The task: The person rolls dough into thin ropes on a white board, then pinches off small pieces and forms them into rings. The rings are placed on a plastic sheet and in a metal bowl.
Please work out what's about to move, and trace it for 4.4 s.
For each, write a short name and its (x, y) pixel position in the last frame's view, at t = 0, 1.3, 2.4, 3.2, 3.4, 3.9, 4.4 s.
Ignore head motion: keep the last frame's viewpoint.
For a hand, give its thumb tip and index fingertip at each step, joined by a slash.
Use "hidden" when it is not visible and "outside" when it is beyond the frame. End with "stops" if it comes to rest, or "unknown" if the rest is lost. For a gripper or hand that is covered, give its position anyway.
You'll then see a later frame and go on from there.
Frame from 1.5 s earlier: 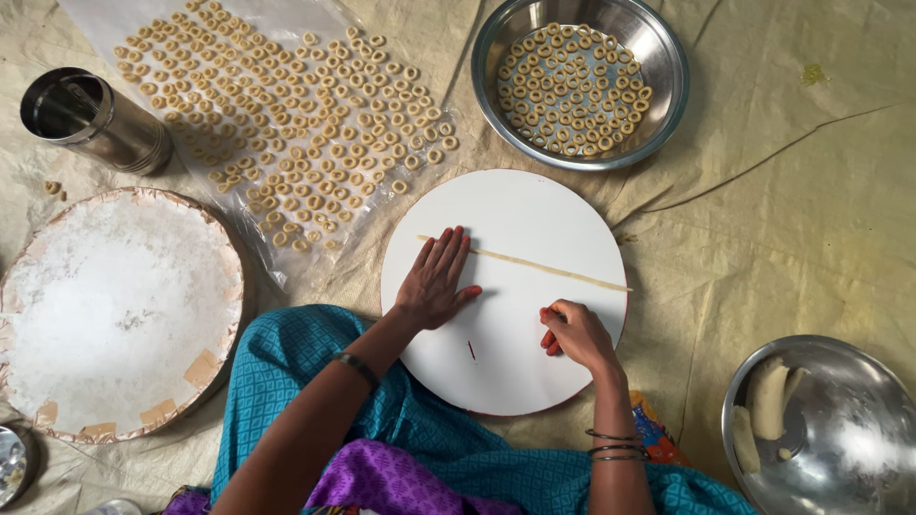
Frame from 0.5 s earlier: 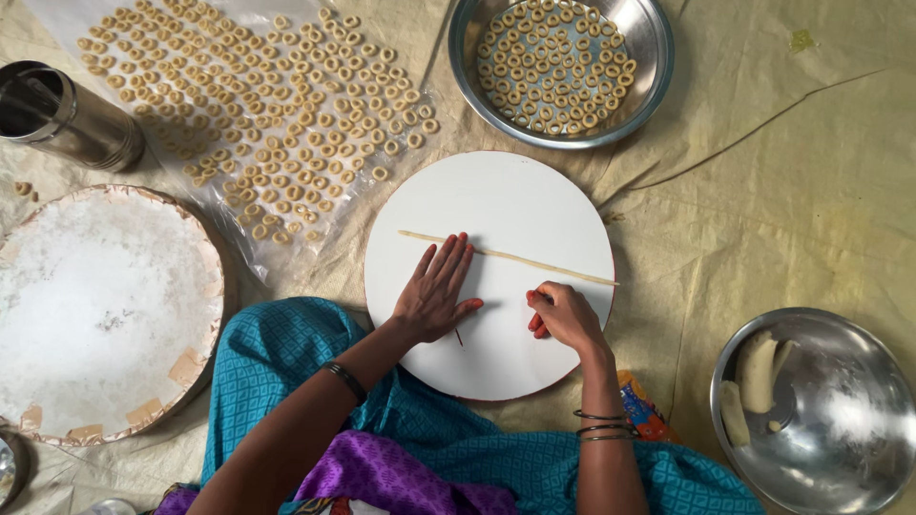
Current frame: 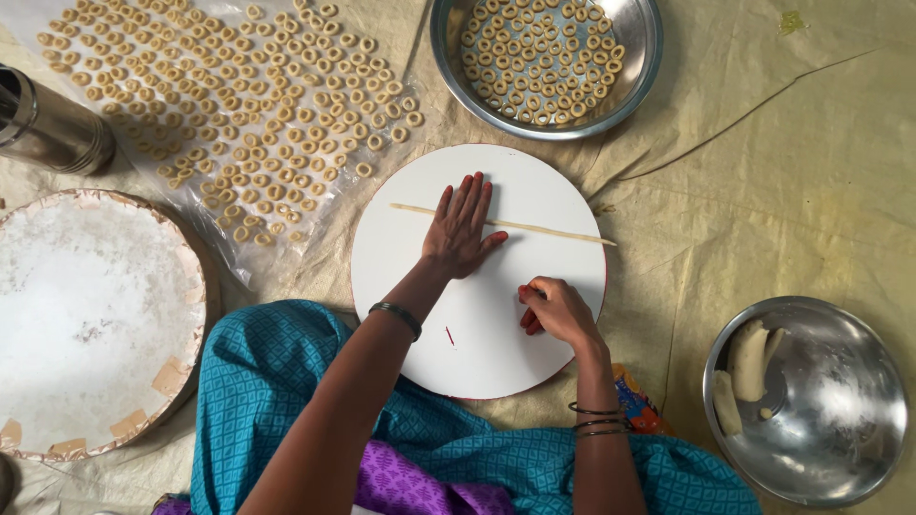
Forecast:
thin dough rope: (504, 223) (499, 244) (498, 267) (516, 274) (517, 275) (521, 277) (531, 289)
left hand: (506, 238)/(485, 184) (415, 233)/(412, 201) (447, 298)/(451, 299) (483, 258)/(493, 257) (492, 259)/(493, 249) (502, 272)/(502, 255) (507, 290)/(516, 278)
right hand: (521, 291)/(520, 306) (521, 291)/(519, 305) (497, 296)/(494, 276) (497, 281)/(493, 269) (500, 281)/(493, 266) (505, 284)/(507, 262) (516, 293)/(517, 266)

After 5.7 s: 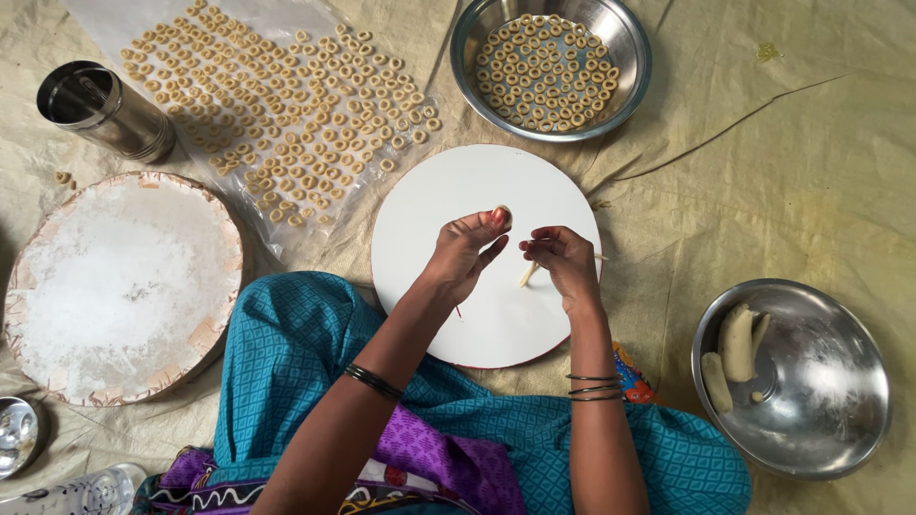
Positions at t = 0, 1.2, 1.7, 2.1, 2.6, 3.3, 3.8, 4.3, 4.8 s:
small dough ring: (504, 216) (505, 210) (506, 216) (506, 213) (508, 214) (506, 217) (459, 224) (457, 210) (454, 196)
left hand: (502, 218)/(508, 224) (507, 224)/(511, 217) (496, 216)/(509, 215) (498, 216)/(509, 218) (510, 228)/(515, 217) (500, 220)/(513, 217) (464, 228)/(459, 228) (439, 185)/(443, 188) (450, 194)/(453, 188)

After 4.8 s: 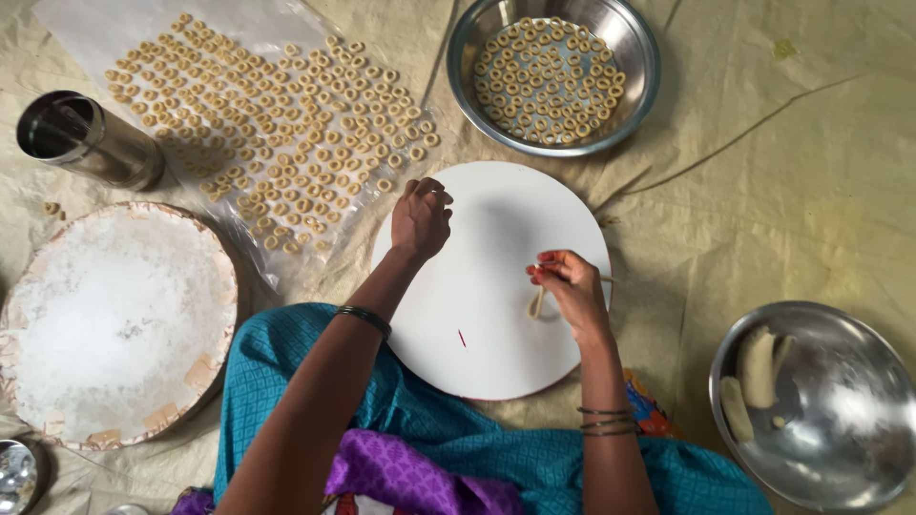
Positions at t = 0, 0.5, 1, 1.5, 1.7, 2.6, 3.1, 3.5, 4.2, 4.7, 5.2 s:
thin dough rope: (537, 303) (540, 300) (545, 276) (539, 269) (544, 268) (559, 278) (562, 283) (555, 291) stops
small dough ring: hidden hidden hidden hidden hidden (542, 258) (536, 268) (516, 246) (515, 240) stops
left hand: (448, 212)/(450, 206) (531, 284)/(542, 266) (528, 259)/(529, 247) (511, 254)/(515, 257) (510, 264)/(515, 263) (531, 271)/(536, 259) (525, 275)/(542, 270) (512, 258)/(513, 247) (509, 241)/(518, 245) stops
right hand: (538, 271)/(537, 260) (542, 278)/(549, 251) (525, 282)/(526, 278) (529, 277)/(528, 276) (533, 273)/(530, 272) (534, 277)/(530, 274) (531, 284)/(528, 284) (536, 274)/(533, 276) stops

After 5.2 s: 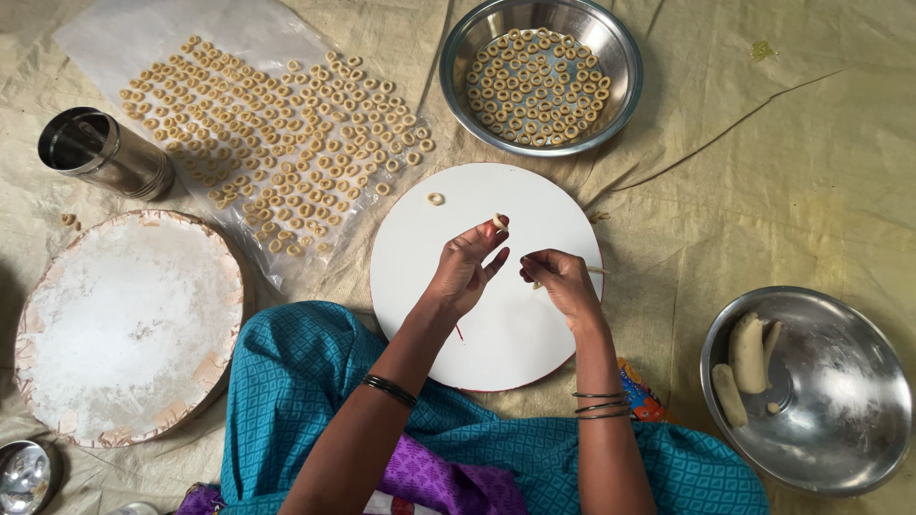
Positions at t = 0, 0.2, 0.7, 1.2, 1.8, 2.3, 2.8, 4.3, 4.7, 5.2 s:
thin dough rope: (538, 282) (538, 282) (533, 282) (534, 276) (537, 276) (552, 272) (551, 265) (538, 272) (539, 290) (543, 301)
small dough ring: (499, 223) (494, 224) (450, 203) (452, 180) stops
left hand: (495, 229)/(504, 232) (495, 235)/(501, 231) (452, 207)/(450, 206) (446, 185)/(452, 182) (489, 217)/(484, 207) (522, 261)/(522, 255) (503, 247)/(508, 244) (526, 246)/(532, 243) (522, 256)/(536, 253) (518, 261)/(524, 253)
right hand: (523, 262)/(520, 264) (524, 262)/(520, 264) (520, 263)/(518, 268) (516, 260)/(515, 264) (519, 258)/(521, 246) (518, 265)/(549, 226) (524, 264)/(531, 259) (522, 266)/(518, 273) (526, 274)/(517, 272) (532, 273)/(526, 279)

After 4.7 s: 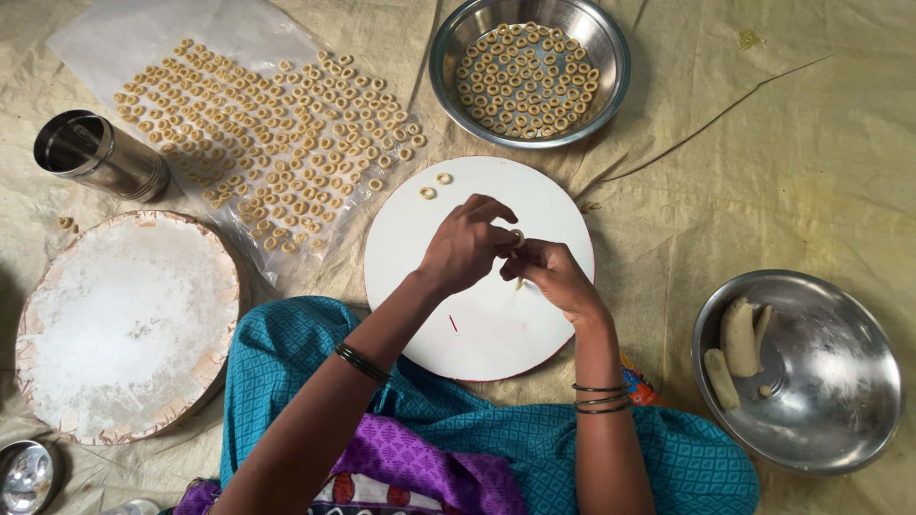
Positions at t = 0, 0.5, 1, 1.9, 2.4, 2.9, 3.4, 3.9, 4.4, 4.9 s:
thin dough rope: (520, 278) (525, 289) (542, 287) (538, 290) (537, 293) (536, 291) (539, 292) (543, 295) (550, 275) (554, 267)
small dough ring: (515, 236) (511, 243) (503, 232) (490, 241) (471, 179) stops
left hand: (502, 245)/(516, 241) (499, 250)/(505, 243) (497, 230)/(507, 232) (485, 234)/(491, 245) (470, 186)/(472, 182) (477, 179)/(471, 175) (474, 179)/(467, 174) (497, 220)/(494, 219) (528, 261)/(522, 260) (527, 251)/(527, 244)
right hand: (507, 263)/(499, 261) (514, 262)/(509, 268) (526, 252)/(518, 256) (520, 255)/(514, 261) (522, 259)/(517, 268) (520, 256)/(516, 264) (520, 255)/(518, 263) (526, 256)/(522, 248) (524, 266)/(551, 219) (519, 277)/(530, 250)

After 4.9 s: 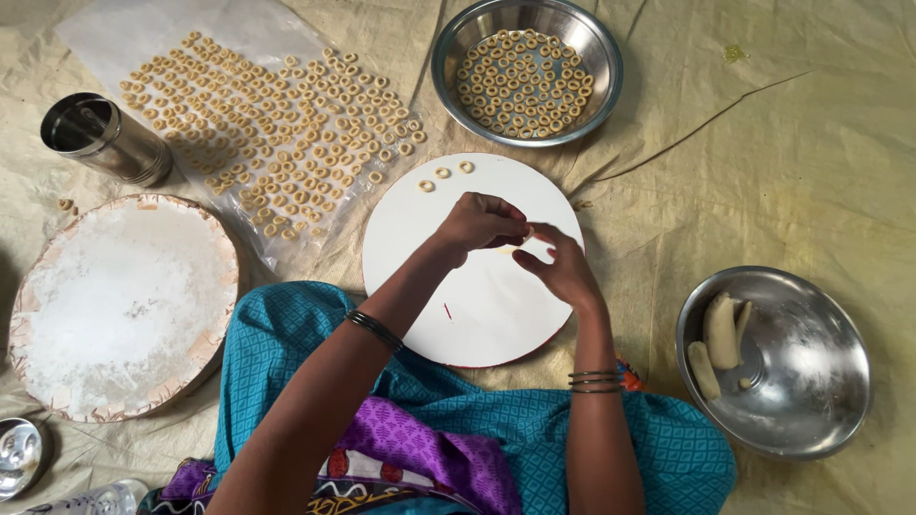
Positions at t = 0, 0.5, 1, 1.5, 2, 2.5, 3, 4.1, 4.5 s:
thin dough rope: (545, 245) (536, 230) (523, 246) (531, 266) (537, 265) (548, 257) (537, 267) stops
small dough ring: hidden hidden (510, 221) (519, 231) (518, 235) (508, 224) (514, 233) (514, 239) (507, 236)
left hand: (522, 227)/(521, 223) (509, 234)/(516, 236) (508, 231)/(506, 222) (506, 238)/(517, 237) (508, 239)/(506, 232) (497, 228)/(508, 229) (500, 230)/(513, 237) (511, 231)/(509, 241) (495, 219)/(504, 238)
right hand: (513, 253)/(523, 229) (533, 237)/(527, 238) (515, 247)/(510, 250) (518, 250)/(513, 257) (523, 243)/(516, 248) (547, 231)/(538, 234) (528, 237)/(522, 242) stops

